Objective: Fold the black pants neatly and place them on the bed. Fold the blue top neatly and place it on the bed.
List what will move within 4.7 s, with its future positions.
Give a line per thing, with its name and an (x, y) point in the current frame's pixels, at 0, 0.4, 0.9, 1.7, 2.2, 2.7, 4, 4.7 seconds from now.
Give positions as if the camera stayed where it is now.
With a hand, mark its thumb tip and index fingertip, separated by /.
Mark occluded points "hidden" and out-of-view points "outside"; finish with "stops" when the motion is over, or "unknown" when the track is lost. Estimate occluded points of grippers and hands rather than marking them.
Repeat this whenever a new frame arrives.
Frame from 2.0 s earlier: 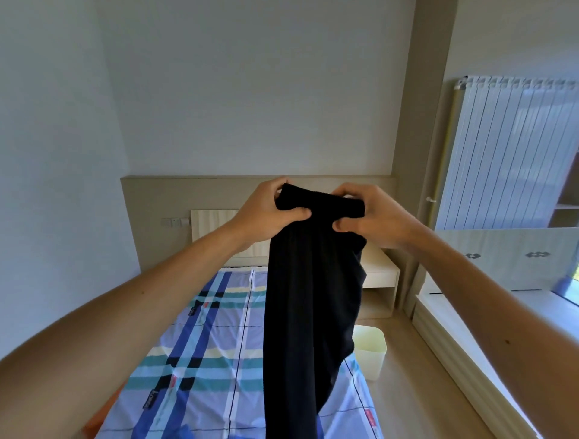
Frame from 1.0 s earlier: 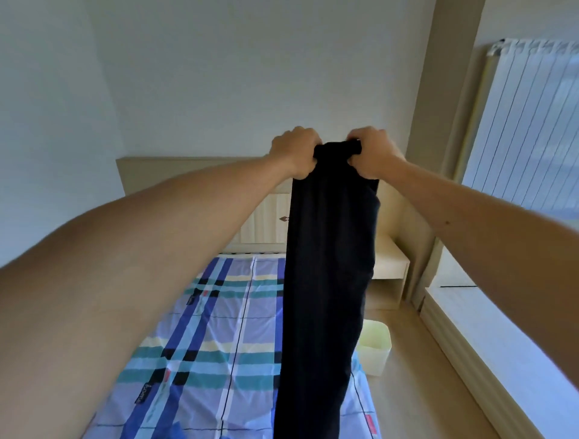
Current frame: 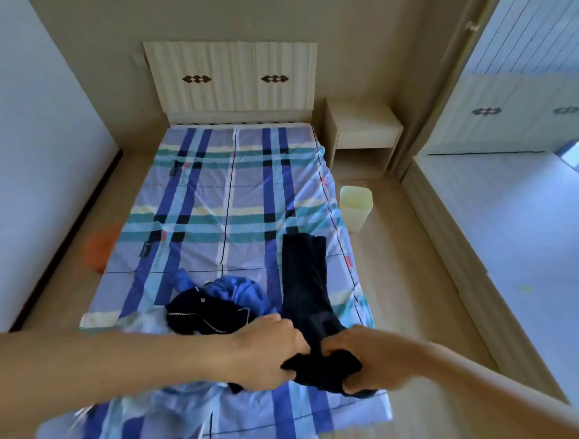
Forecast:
black pants: (309, 303) (311, 319) (307, 323) (308, 306) (310, 333) (309, 325) (343, 360) (335, 336)
black top with pearl-trimmed collar: (206, 315) (206, 315) (206, 315) (206, 315) (206, 315) (206, 315) (206, 315) (226, 328)
left hand: (293, 367)/(289, 366) (301, 338)/(300, 336) (289, 296)/(292, 283) (292, 355)/(301, 354) (299, 359)/(309, 363) (294, 319)/(283, 311) (324, 360)/(325, 335) (250, 338)/(243, 322)
right hand: (346, 381)/(334, 365) (335, 343)/(327, 333) (317, 301)/(316, 280) (327, 364)/(321, 362) (334, 368)/(329, 365) (318, 326)/(336, 312) (343, 360)/(345, 341) (272, 343)/(277, 323)

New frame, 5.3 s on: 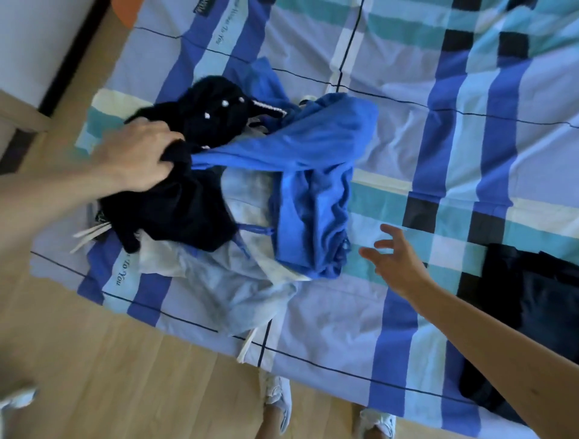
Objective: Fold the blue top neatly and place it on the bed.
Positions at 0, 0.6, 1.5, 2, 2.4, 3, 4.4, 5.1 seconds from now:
blue long-sleeved top: (312, 177) (307, 181) (431, 282) hidden hidden hidden hidden (467, 163)
black top with pearl-trimmed collar: (181, 172) (47, 199) hidden hidden hidden hidden hidden hidden
left hand: (164, 166)/(178, 149) (206, 215)/(188, 180) outside/(434, 372) unknown
right hand: (358, 245)/(378, 226) (337, 229)/(336, 231) (465, 183)/(424, 190) unknown

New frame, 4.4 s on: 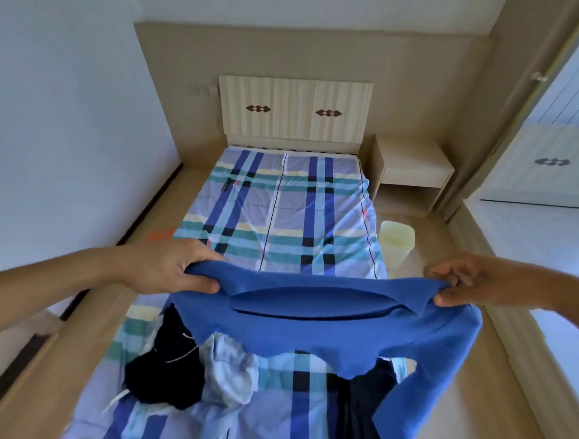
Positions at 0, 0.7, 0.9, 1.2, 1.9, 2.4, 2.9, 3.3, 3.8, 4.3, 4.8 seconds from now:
blue long-sleeved top: (321, 330) (300, 318) (300, 332) (301, 337) (300, 336) (301, 336) (299, 330) (294, 331) (292, 325) (290, 330) (295, 326)
left hand: (226, 284)/(214, 288) (274, 262)/(270, 258) (289, 299)/(287, 289) (305, 326)/(304, 311) (308, 330)/(306, 311) (309, 332)/(307, 311) (307, 324)/(305, 312) (258, 323)/(244, 310) (270, 317)/(267, 322) (265, 315)/(271, 313) (276, 301)/(263, 300)
right hand: (431, 303)/(436, 309) (340, 269)/(345, 264) (342, 308)/(353, 296) (362, 353)/(373, 353) (372, 340)/(374, 337) (376, 315)/(376, 316) (328, 271)/(339, 273) (292, 296)/(293, 294) (242, 345)/(251, 345) (275, 304)/(268, 309) (287, 332)/(289, 326)

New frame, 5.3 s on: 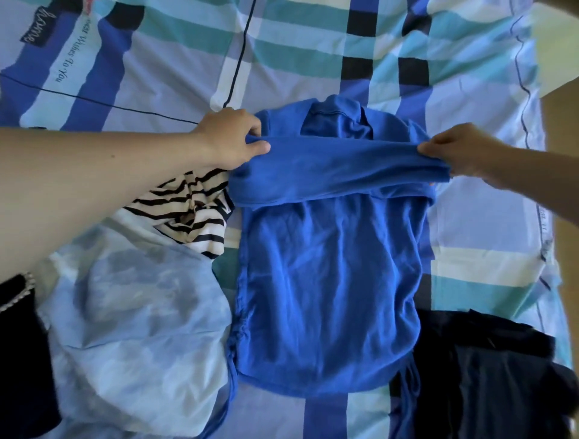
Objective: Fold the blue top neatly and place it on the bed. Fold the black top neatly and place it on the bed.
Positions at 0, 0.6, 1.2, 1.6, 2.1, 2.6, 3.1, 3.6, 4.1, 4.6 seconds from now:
blue long-sleeved top: (330, 249) (327, 255) (339, 267) (342, 275) (356, 274) (281, 282) (296, 272) outside outside (491, 432)
left hand: (267, 144)/(249, 146) (301, 174)/(288, 150) (270, 264)/(279, 246) (289, 281)/(297, 252) (326, 324)/(342, 266) (277, 190)/(272, 220) (308, 247)/(279, 237) outside/(554, 427) outside/(518, 416) (305, 335)/(292, 275)
right hand: (418, 148)/(432, 164) (386, 184)/(392, 162) (429, 302)/(436, 277) (407, 277)/(446, 249) (425, 266)/(430, 248) (274, 280)/(275, 241) (317, 264)/(325, 252) outside outside/(533, 435) outside/(457, 378)

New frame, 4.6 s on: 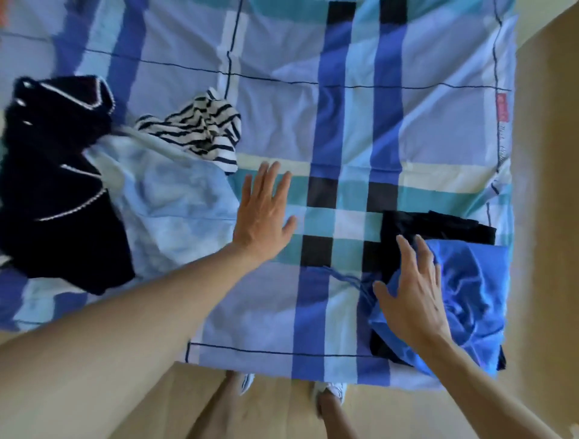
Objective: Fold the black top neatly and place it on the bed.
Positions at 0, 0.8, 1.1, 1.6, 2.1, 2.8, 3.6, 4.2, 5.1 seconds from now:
black top with pearl-trimmed collar: (59, 190) (59, 190) (89, 204) outside outside outside outside (312, 56) (306, 176)
light blue tie-dye garment: (163, 204) (168, 234) (201, 218) (136, 242) (109, 234) stops
left hand: (294, 217)/(285, 174) (162, 203)/(156, 215) (130, 199)/(65, 156) outside outside outside outside (122, 99)/(140, 92) (263, 93)/(261, 58)
right hand: (378, 284)/(400, 238) (150, 253)/(185, 176) (185, 236)/(213, 186) (78, 264)/(106, 247) outside outside outside (500, 124)/(481, 96) (409, 108)/(447, 68)

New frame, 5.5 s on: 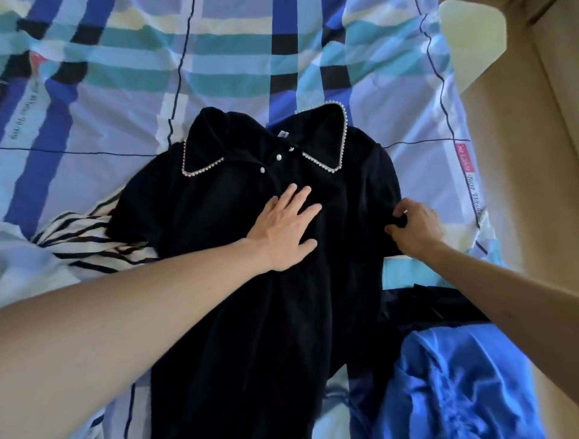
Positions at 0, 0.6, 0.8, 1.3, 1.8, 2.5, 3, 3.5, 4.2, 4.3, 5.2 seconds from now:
black top with pearl-trimmed collar: (271, 276) (281, 267) (268, 267) (267, 267) (264, 268) (274, 269) (275, 279) (249, 329) (264, 353) (264, 357) (258, 349)
left hand: (315, 238)/(317, 199) (361, 222)/(357, 200) (253, 184)/(246, 167) (152, 203)/(122, 215) (150, 222)/(133, 229) (228, 208)/(203, 154) (235, 174)/(236, 148) (165, 307)/(181, 297) (270, 349)/(275, 323) (264, 343)/(269, 306) (246, 399)/(256, 352)
right hand: (386, 229)/(394, 216) (420, 150)/(425, 144) (346, 117)/(352, 105) (297, 221)/(301, 192) (296, 234)/(302, 196) (330, 182)/(326, 140) (328, 179)/(334, 157) (355, 348)/(352, 309) (355, 430)/(375, 437) (341, 394)/(365, 393) (297, 311)/(314, 269)

